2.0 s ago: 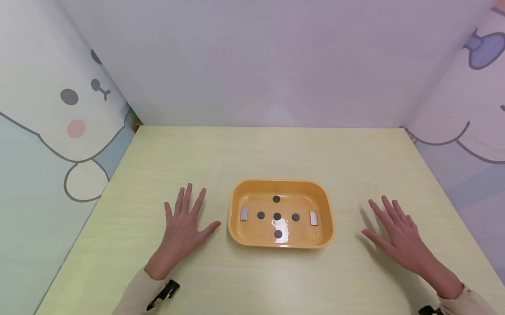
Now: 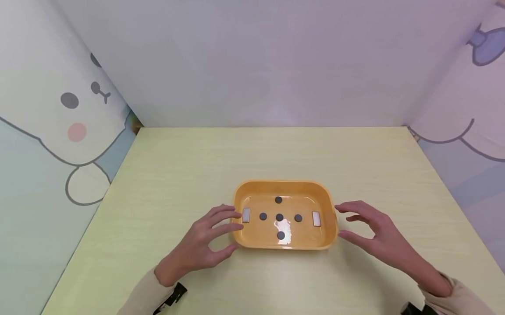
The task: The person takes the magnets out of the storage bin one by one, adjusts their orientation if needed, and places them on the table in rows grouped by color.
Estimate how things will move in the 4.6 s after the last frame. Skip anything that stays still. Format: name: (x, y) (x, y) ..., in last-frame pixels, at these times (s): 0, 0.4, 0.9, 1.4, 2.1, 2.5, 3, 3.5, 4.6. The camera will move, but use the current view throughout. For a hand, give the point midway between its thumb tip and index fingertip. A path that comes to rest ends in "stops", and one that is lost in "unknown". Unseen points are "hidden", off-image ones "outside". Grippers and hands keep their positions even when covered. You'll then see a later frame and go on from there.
right hand: (341, 224) (330, 225) (319, 226) (310, 228) (299, 232) (294, 234) (288, 234) (283, 236) (280, 241)

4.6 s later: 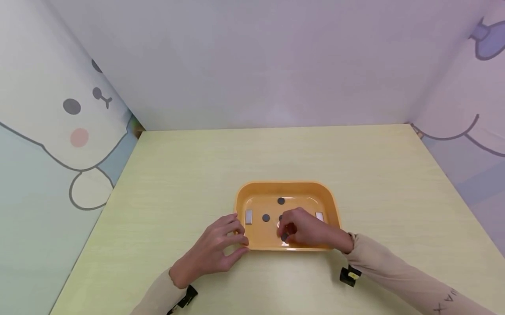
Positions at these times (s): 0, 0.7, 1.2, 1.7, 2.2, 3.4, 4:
round black magnet: (284, 237) (285, 236) (285, 235) (289, 230) (293, 229) (307, 223) (319, 218)
right hand: (283, 242) (283, 243) (283, 242) (288, 237) (292, 235) (306, 230) (317, 225)

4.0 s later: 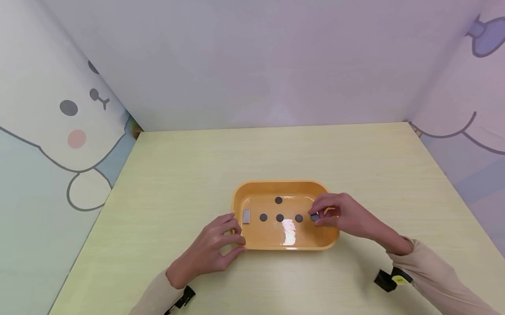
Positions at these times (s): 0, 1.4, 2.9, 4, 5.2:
round black magnet: (315, 217) (331, 201) (336, 191) stops
right hand: (314, 224) (332, 205) (339, 194) stops

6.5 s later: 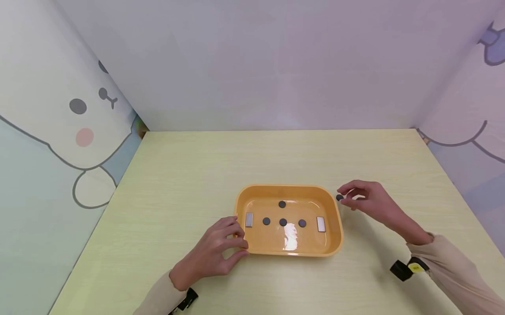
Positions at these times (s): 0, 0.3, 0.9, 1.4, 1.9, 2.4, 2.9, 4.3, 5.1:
right hand: (343, 198) (339, 199) (333, 202) (326, 204) (321, 207) (313, 211) (309, 216) (299, 228) (299, 230)

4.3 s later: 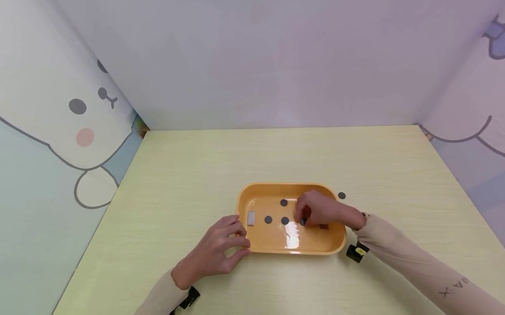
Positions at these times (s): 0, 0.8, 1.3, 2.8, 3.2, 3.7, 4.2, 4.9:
round black magnet: (303, 222) (303, 224) (302, 223) (316, 218) (320, 216) (326, 213) (333, 211) (340, 205)
right hand: (301, 227) (301, 229) (301, 228) (315, 225) (319, 225) (326, 221) (332, 218) (341, 211)

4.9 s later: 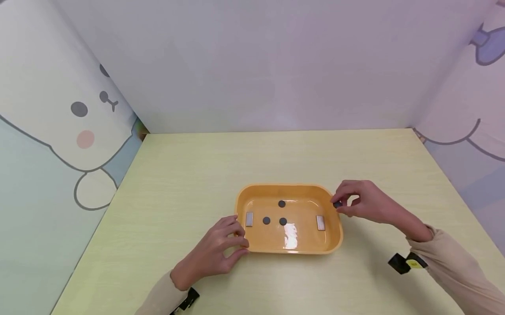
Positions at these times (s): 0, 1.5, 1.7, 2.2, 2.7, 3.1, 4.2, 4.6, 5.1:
round black magnet: (337, 204) (350, 197) stops
right hand: (338, 210) (351, 201) (352, 201) (353, 200) (354, 199) (354, 200) (354, 196) (354, 194) (350, 194)

